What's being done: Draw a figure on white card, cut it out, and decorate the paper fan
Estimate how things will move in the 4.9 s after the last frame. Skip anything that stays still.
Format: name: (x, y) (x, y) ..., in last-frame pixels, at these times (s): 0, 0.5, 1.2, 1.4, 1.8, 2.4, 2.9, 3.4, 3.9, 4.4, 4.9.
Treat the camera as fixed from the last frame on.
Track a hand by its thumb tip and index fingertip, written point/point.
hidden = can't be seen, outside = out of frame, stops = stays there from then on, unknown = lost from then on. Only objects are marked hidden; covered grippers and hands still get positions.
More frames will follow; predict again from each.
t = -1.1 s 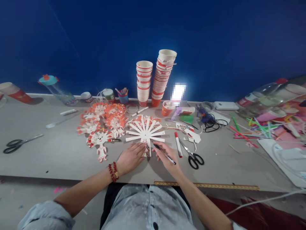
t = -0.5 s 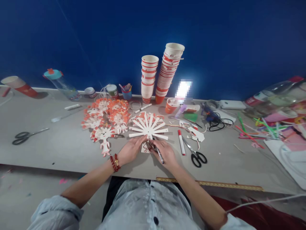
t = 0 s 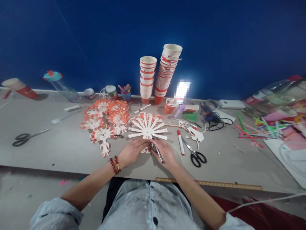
black pen: (158, 153) (158, 152) (166, 151) (162, 146) (163, 143) stops
right hand: (153, 149)/(149, 141) (154, 149)/(149, 141) (158, 144)/(153, 140) (155, 142)/(154, 140) stops

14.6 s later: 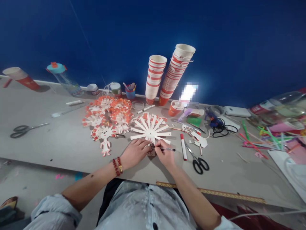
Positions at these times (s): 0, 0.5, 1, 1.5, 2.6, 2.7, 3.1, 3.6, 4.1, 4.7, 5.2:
right hand: (158, 146)/(157, 149) (157, 147)/(157, 149) (158, 147)/(158, 151) (159, 147)/(160, 152) (156, 145)/(155, 147) (156, 144)/(155, 147) (157, 144)/(156, 146) (157, 144)/(156, 147) (158, 145)/(157, 148) (158, 146)/(158, 150) (158, 144)/(156, 141)

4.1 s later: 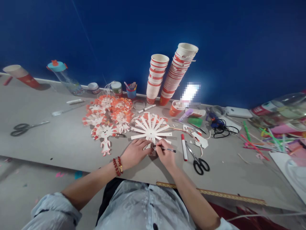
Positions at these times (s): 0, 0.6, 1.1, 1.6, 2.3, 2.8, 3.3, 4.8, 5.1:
black pen: (165, 149) (166, 149) (166, 152) (162, 150) (163, 150) (162, 150) (165, 149) (156, 133) (156, 133)
left hand: (148, 153)/(150, 149) (148, 153)/(151, 149) (148, 153)/(151, 150) (148, 152)/(151, 150) (146, 154)/(151, 150) (146, 155)/(150, 151) (147, 158)/(150, 152) (148, 160)/(151, 150) (148, 160)/(151, 150)
right hand: (158, 145)/(158, 148) (159, 146)/(158, 150) (159, 145)/(156, 141) (157, 143)/(153, 142) (157, 144)/(154, 142) (156, 144)/(153, 142) (157, 143)/(155, 140) (151, 136)/(151, 137) (151, 137)/(150, 138)

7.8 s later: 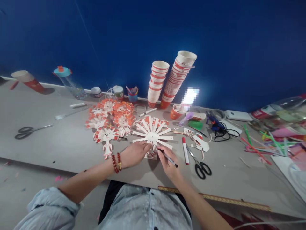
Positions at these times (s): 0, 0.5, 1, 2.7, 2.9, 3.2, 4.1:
black pen: (168, 157) (162, 157) (157, 166) (158, 154) (157, 157) (154, 164) (159, 165)
right hand: (160, 151)/(156, 149) (155, 152)/(153, 152) (153, 157)/(151, 159) (152, 150)/(150, 150) unknown

